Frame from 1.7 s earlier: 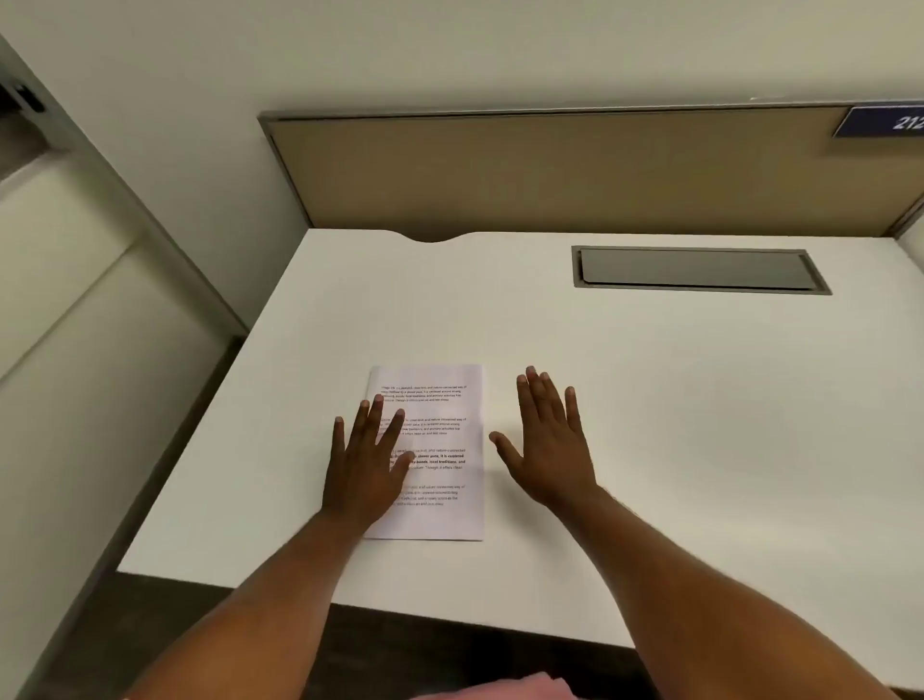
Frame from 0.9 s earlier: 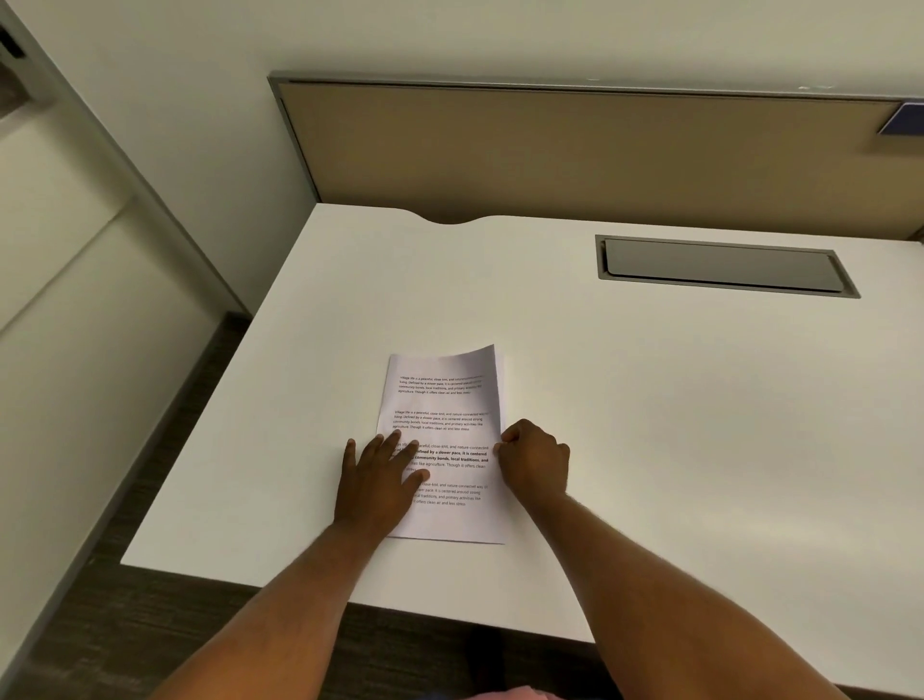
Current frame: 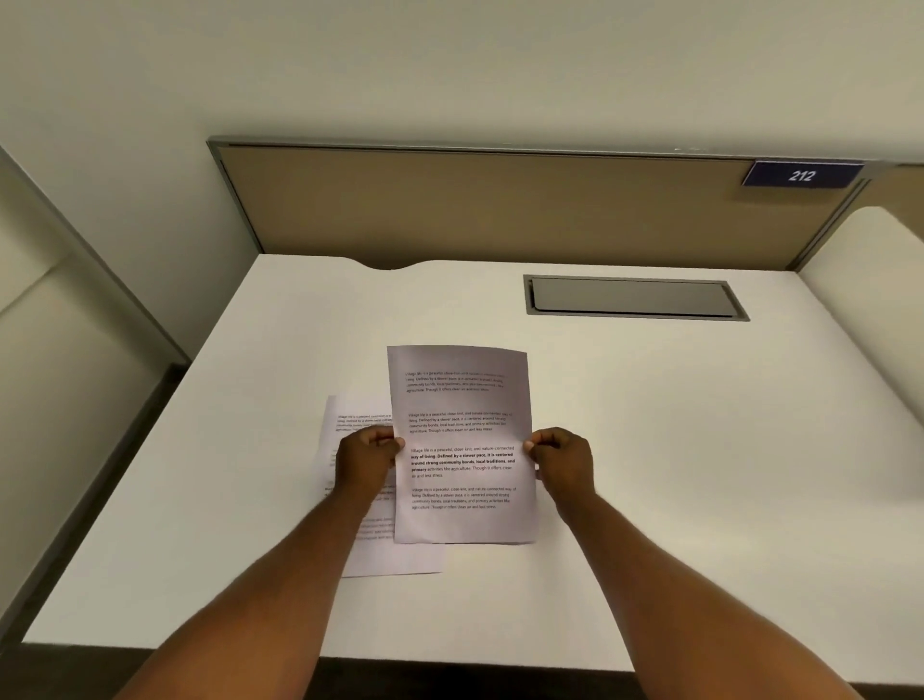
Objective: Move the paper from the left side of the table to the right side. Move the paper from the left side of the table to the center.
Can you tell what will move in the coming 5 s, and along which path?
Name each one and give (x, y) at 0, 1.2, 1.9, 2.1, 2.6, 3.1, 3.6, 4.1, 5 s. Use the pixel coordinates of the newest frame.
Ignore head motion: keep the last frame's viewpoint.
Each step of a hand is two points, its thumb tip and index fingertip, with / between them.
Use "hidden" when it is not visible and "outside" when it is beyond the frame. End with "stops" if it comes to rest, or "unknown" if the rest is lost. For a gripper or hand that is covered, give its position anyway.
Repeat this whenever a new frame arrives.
printed paper sheet: (462, 446) (720, 456) (802, 435) stops
left hand: (405, 448)/(404, 437) (673, 456)/(656, 429) (775, 430)/(756, 408) (774, 428)/(759, 405) (783, 425)/(743, 397) (735, 454)/(695, 403) (645, 495)/(602, 439) (499, 490)/(463, 440) (332, 485)/(312, 458)
right hand: (532, 453)/(528, 450) (820, 463)/(827, 445) (892, 431)/(895, 417) (884, 438)/(886, 422) (872, 434)/(885, 403) (829, 455)/(856, 419) (738, 488)/(762, 442) (595, 478)/(625, 433) (435, 470)/(446, 474)

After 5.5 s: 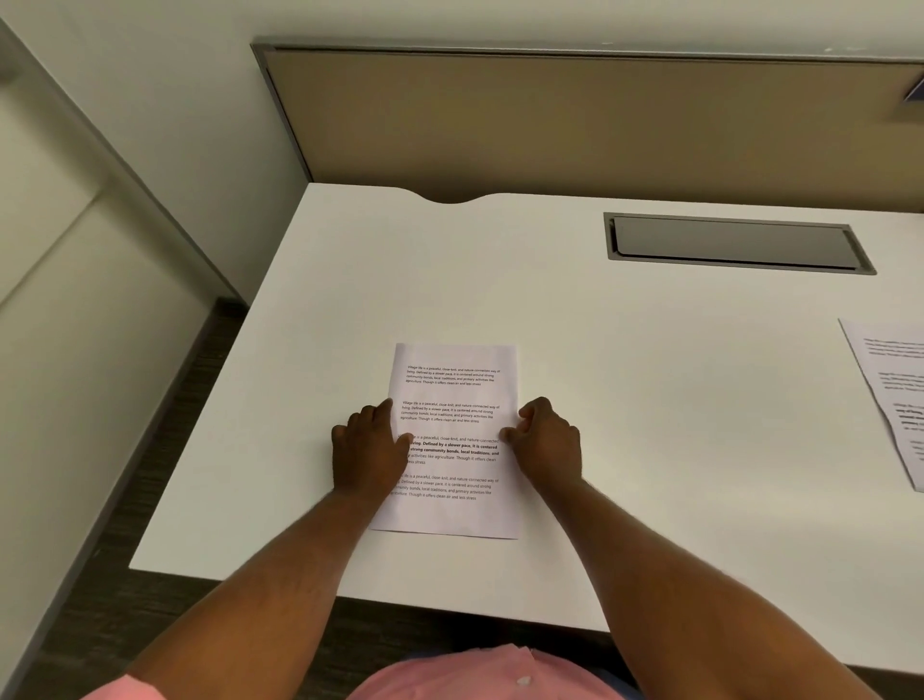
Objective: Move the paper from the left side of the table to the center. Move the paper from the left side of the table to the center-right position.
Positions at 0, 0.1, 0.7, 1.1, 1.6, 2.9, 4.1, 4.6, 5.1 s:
printed paper sheet: (450, 437) (451, 437) (468, 430) (524, 394) (655, 403) (755, 395) (765, 393) stops
left hand: (406, 437)/(384, 407) (406, 437)/(384, 407) (408, 405)/(385, 390) (467, 378)/(466, 381) (606, 390)/(603, 373) (704, 374)/(695, 348) (599, 400)/(567, 358) (472, 441)/(446, 401) (431, 460)/(412, 425)
right hand: (511, 432)/(525, 422) (511, 434)/(523, 419) (534, 415)/(534, 414) (606, 393)/(607, 390) (746, 396)/(752, 382) (837, 392)/(836, 376) (675, 410)/(710, 363) (563, 445)/(594, 396) (516, 447)/(525, 431)

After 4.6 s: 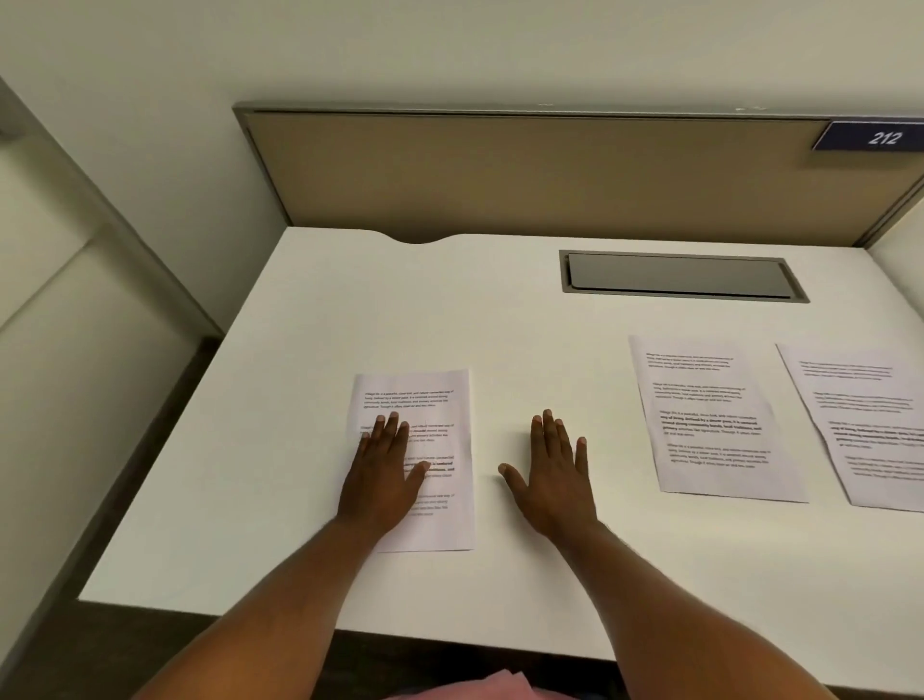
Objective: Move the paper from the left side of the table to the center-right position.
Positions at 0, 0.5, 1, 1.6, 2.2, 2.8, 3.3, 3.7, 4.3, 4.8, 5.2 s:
printed paper sheet: (409, 456) (409, 456) (408, 458) (480, 418) (546, 406) (548, 399) stops
left hand: (423, 463)/(401, 426) (383, 483)/(369, 450) (382, 472)/(360, 437) (423, 407)/(413, 401) (494, 383)/(482, 375) (498, 380)/(486, 371) (509, 390)/(486, 365) (533, 411)/(509, 368) (602, 431)/(576, 383) (679, 436)/(653, 399) (690, 439)/(658, 408)
right hand: (508, 465)/(541, 418) (466, 469)/(478, 454) (470, 452)/(468, 458) (549, 421)/(544, 420) (605, 410)/(615, 401) (603, 403)/(613, 391) (600, 403)/(621, 379) (604, 427)/(644, 385) (686, 444)/(724, 397) (763, 425)/(786, 392) (779, 415)/(791, 383)

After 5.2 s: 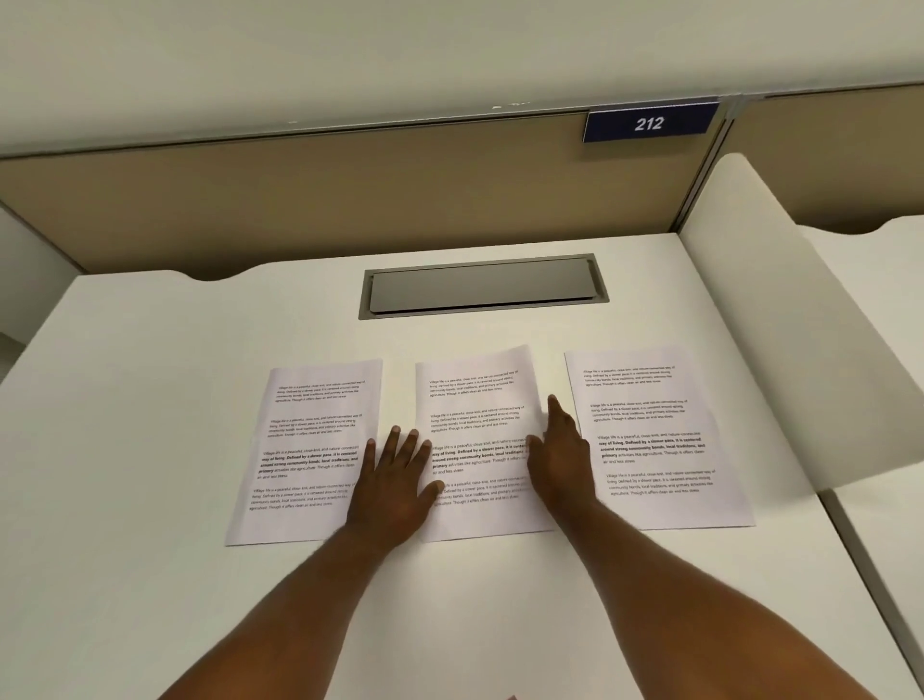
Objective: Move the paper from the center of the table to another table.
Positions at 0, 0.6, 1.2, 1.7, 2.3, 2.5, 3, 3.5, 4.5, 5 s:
printed paper sheet: (482, 442) (494, 450) (551, 501) (700, 697) outside outside outside outside outside outside
left hand: (438, 481)/(425, 444) (431, 448)/(407, 426) (486, 485)/(483, 472) (630, 650)/(632, 626) outside outside outside outside outside outside
right hand: (535, 440)/(554, 402) (551, 446)/(554, 436) (625, 537)/(638, 526) outside outside outside outside outside outside outside

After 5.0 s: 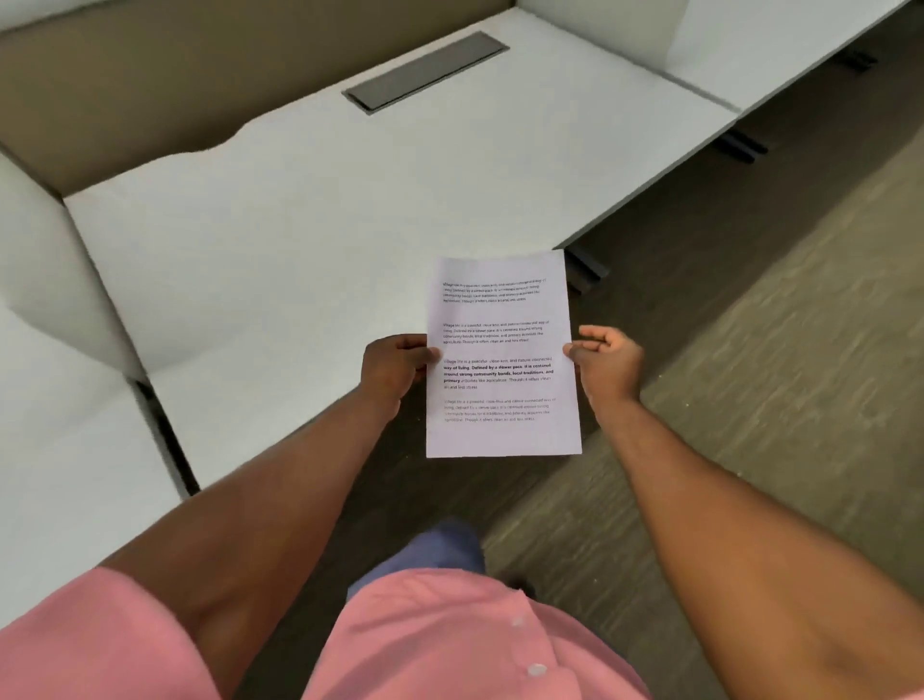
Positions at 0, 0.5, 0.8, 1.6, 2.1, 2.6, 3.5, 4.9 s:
printed paper sheet: (501, 355) (485, 238) (468, 198) (484, 200) (485, 200) (485, 200) (485, 200) hidden
left hand: (439, 356)/(434, 346) (437, 230)/(432, 227) (429, 197)/(426, 202) (455, 190)/(456, 195) (465, 193)/(432, 195) (472, 242)/(421, 247) (520, 541)/(468, 625) unknown
right hand: (565, 354)/(577, 335) (533, 200)/(536, 184) (511, 158)/(512, 147) (522, 152)/(514, 146) (510, 154)/(499, 132) (499, 194)/(473, 164) (499, 464)/(426, 437) outside

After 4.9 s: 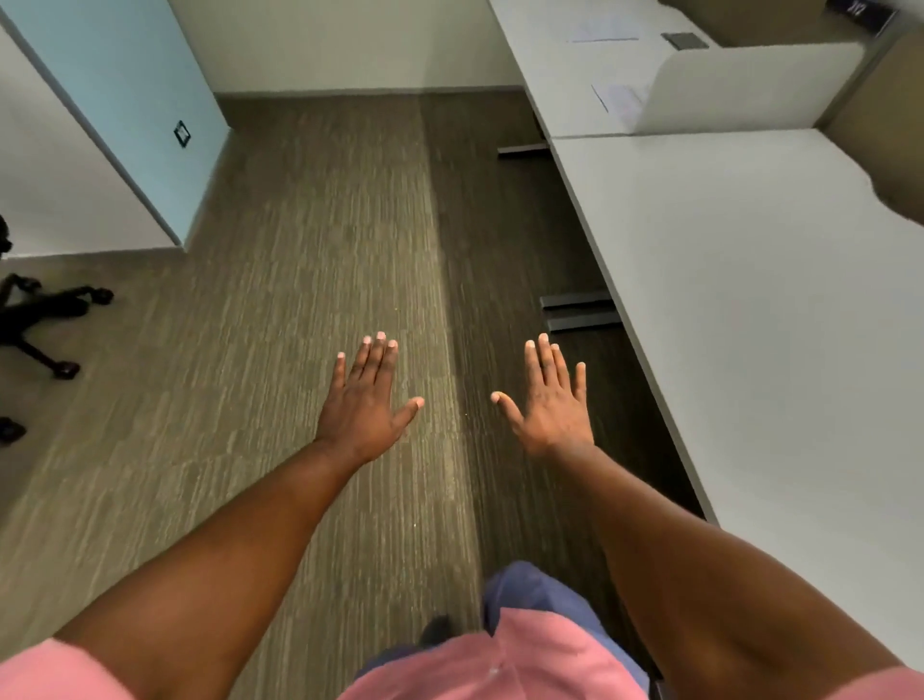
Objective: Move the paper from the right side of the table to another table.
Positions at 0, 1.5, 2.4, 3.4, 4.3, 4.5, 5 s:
printed paper sheet: (624, 102) (624, 102) (624, 102) (624, 87) (605, 76) (596, 79) (578, 84)
left hand: (419, 386)/(388, 333) (509, 53)/(509, 31) (606, 66)/(618, 75) (620, 63)/(624, 66) (594, 60)/(598, 63) (583, 61)/(589, 61) (564, 67)/(570, 67)
right hand: (498, 381)/(533, 334) (543, 65)/(572, 56) (633, 91)/(659, 99) (630, 97)/(646, 95) (613, 94)/(618, 85) (608, 97)/(615, 91) (590, 110)/(594, 101)

